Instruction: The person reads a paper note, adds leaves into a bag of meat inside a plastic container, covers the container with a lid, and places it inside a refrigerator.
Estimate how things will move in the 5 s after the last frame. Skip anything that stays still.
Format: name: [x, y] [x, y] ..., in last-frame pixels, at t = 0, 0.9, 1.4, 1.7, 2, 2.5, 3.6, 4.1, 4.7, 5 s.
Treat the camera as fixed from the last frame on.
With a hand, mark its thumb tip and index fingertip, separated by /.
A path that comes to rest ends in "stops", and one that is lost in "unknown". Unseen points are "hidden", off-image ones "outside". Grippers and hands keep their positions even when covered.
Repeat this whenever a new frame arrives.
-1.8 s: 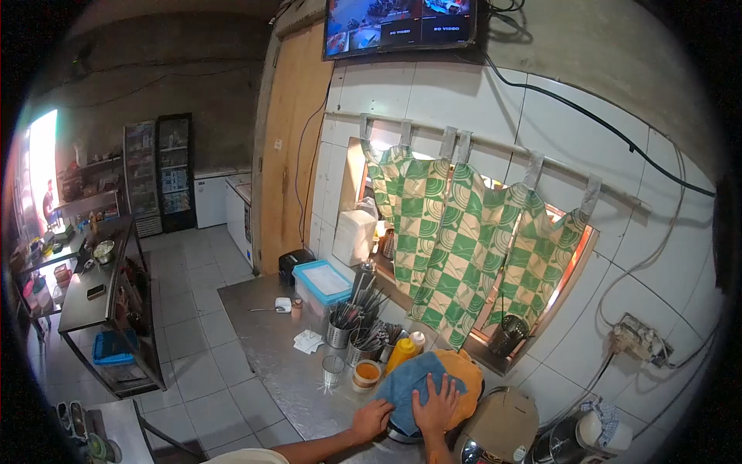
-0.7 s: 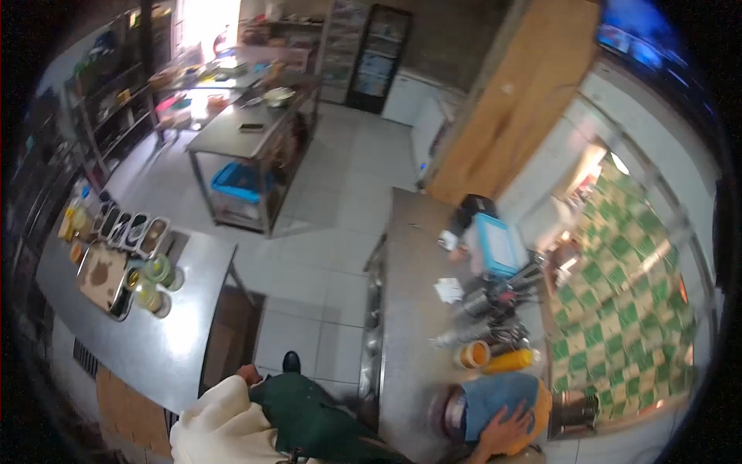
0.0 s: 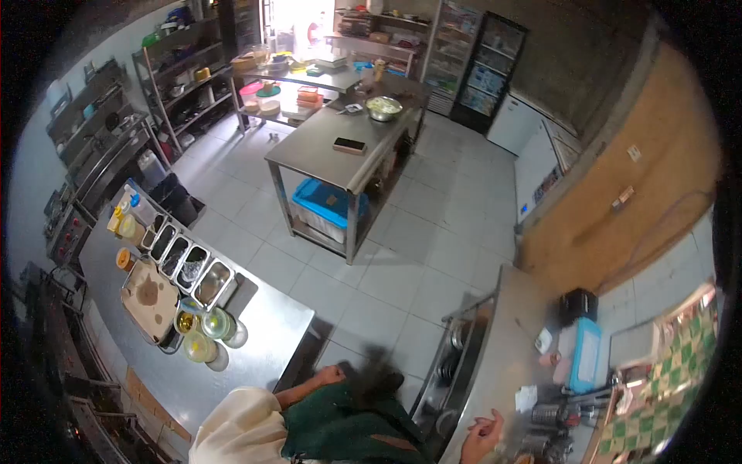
brown cloth: hidden [403, 95] [403, 95] [403, 95] [403, 95] [412, 87] [415, 84] [399, 102] [398, 101] [425, 85]
left hand: [345, 373]/[340, 373] [350, 282]/[344, 290] [395, 194]/[391, 194] [422, 148]/[418, 151] [422, 98]/[418, 92] [405, 82]/[402, 83] [432, 86]/[429, 86] [439, 112]/[439, 115] [430, 111]/[430, 115] [428, 101]/[427, 104]
right hand: [483, 419]/[491, 409] [449, 197]/[449, 192] [483, 249]/[483, 255] [479, 220]/[479, 226] [491, 157]/[491, 159] [494, 135]/[493, 139] [420, 88]/[414, 82] [411, 102]/[401, 98] [410, 99]/[403, 96] [432, 83]/[428, 82]

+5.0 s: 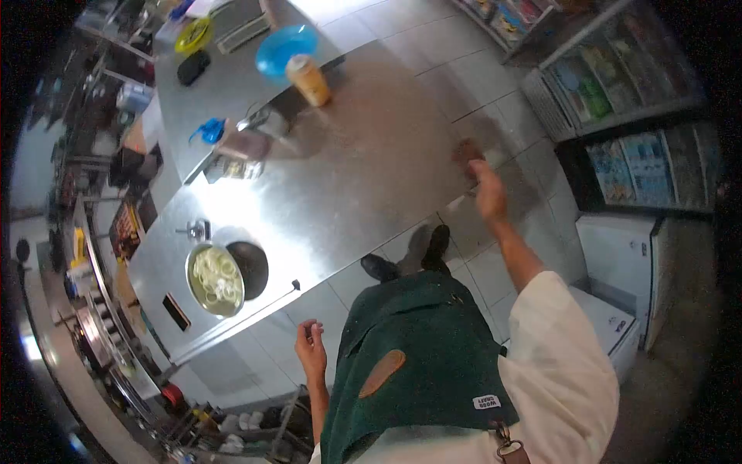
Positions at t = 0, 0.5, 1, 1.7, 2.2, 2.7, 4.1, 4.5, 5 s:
brown cloth: [468, 160] [484, 185] [466, 218] [363, 221] [354, 215] stops
left hand: [314, 322]/[315, 318] [433, 236]/[426, 228] [467, 220]/[465, 216] [315, 225]/[291, 227] [370, 227]/[352, 211] [502, 160]/[496, 140] outside outside outside/[239, 2]
right hand: [483, 174]/[476, 161] [514, 188]/[507, 172] [504, 220]/[501, 206] [375, 177]/[381, 152] [508, 276]/[510, 269] [542, 245]/[541, 247] outside outside outside

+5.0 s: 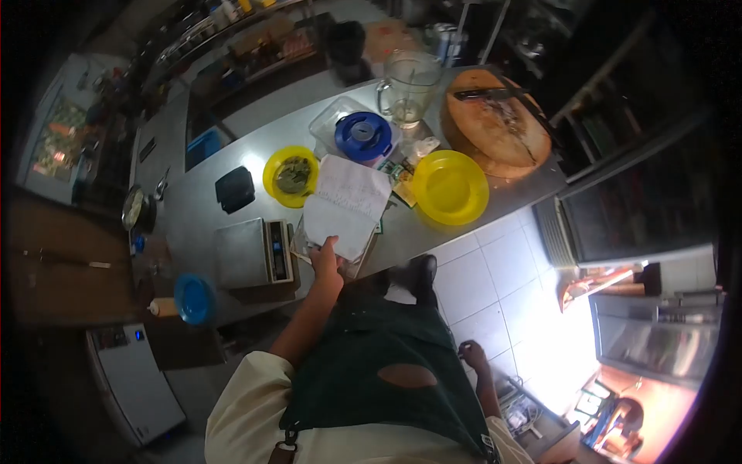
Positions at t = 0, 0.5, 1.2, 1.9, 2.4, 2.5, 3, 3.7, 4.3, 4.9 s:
white paper notebook: [344, 211] [353, 201] [341, 213] [323, 229] [329, 243] stops
left hand: [334, 234]/[325, 240] [324, 188]/[335, 185] [350, 209]/[304, 200] [318, 225]/[316, 227] [327, 253]/[326, 259] stops
right hand: [460, 342]/[461, 341] [463, 241]/[460, 243] [444, 237]/[440, 234] [362, 241]/[348, 230] [368, 259]/[349, 255] stops

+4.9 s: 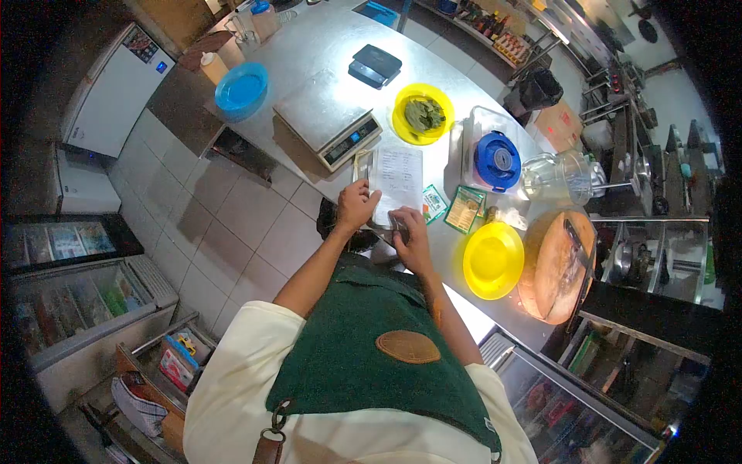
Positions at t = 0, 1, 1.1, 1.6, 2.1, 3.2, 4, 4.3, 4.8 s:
white paper notebook: [395, 184] [400, 185] [402, 187] [418, 190] [416, 186] [357, 198] [390, 213] [344, 183] [262, 82]
left hand: [379, 190]/[373, 186] [375, 179]/[377, 179] [367, 171]/[381, 177] [412, 196]/[415, 182] [423, 218]/[427, 207] [340, 192]/[350, 185] [364, 215]/[362, 204] [328, 190]/[324, 179] [255, 88]/[249, 85]
right hand: [399, 231]/[395, 212] [400, 229]/[417, 197] [401, 226]/[430, 194] [448, 206]/[445, 203] [429, 214]/[438, 203] [395, 222]/[400, 214] [403, 229]/[403, 218] [390, 223]/[383, 219] [404, 249]/[397, 247]

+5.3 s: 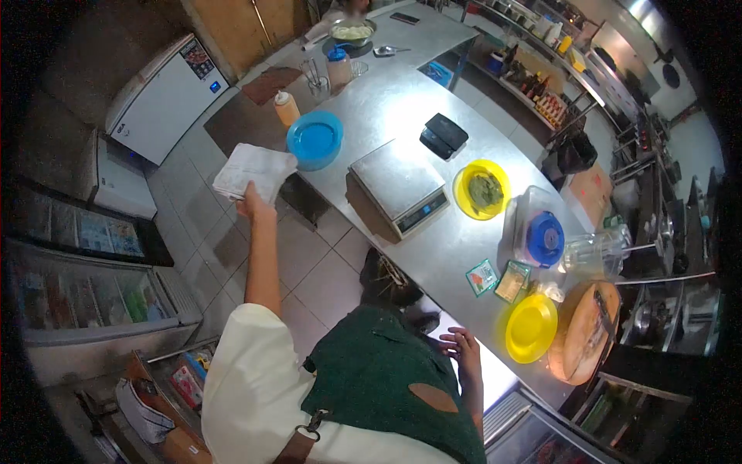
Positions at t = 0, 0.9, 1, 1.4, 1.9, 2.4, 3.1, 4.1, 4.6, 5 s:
white paper notebook: [253, 174] [252, 136] stops
small green and white sachet: [481, 277] [482, 275] [482, 272] [485, 272] [436, 270] [417, 280] [409, 278] [450, 269] [455, 276] [457, 270]
green and tan seasoning sachet: [512, 282] [512, 282] [512, 282] [512, 282] [512, 282] [503, 275] [492, 278] [459, 285] stops
small crumpled plastic bag: [547, 291] [547, 291] [547, 291] [547, 291] [547, 291] [547, 291] [547, 291] [543, 288] [518, 291] [503, 292]
left hand: [251, 175]/[244, 178] [298, 234]/[290, 228] [316, 244]/[309, 235] [417, 279]/[416, 267] [442, 266]/[450, 272] [422, 282]/[424, 281] [414, 278]/[417, 279] [468, 276]/[456, 264] [461, 273]/[452, 251] [441, 267]/[427, 249]
right hand: [457, 330]/[451, 328] [477, 285]/[494, 271] [474, 281]/[493, 266] [480, 280]/[487, 272] [476, 296]/[483, 287] [504, 278]/[529, 271] [498, 284]/[519, 271] [556, 289]/[564, 279] [534, 293]/[539, 280] [547, 277]/[552, 266]

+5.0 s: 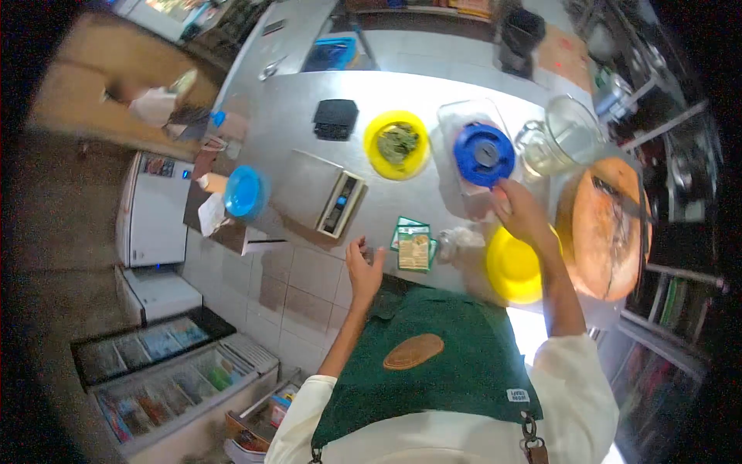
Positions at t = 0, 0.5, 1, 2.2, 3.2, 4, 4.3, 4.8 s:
empty yellow plastic plate: [521, 263] [518, 262] [520, 263] [300, 188] [250, 185] [232, 182] stops
blue plastic plate: [243, 191] [243, 191] [243, 191] [265, 184] [254, 188] [235, 184] stops
left hand: [379, 246]/[361, 235] [329, 237]/[315, 236] [340, 247]/[327, 244] [252, 205]/[252, 198] [228, 181]/[233, 182] [213, 207]/[214, 206] [214, 211]/[206, 206] [350, 197]/[344, 183]
right hand: [497, 202]/[499, 185] [529, 240]/[529, 219] [543, 234]/[546, 218] [324, 182]/[328, 179] [267, 180]/[281, 173] [286, 171]/[295, 168] [426, 154]/[457, 124] [464, 177]/[499, 138]

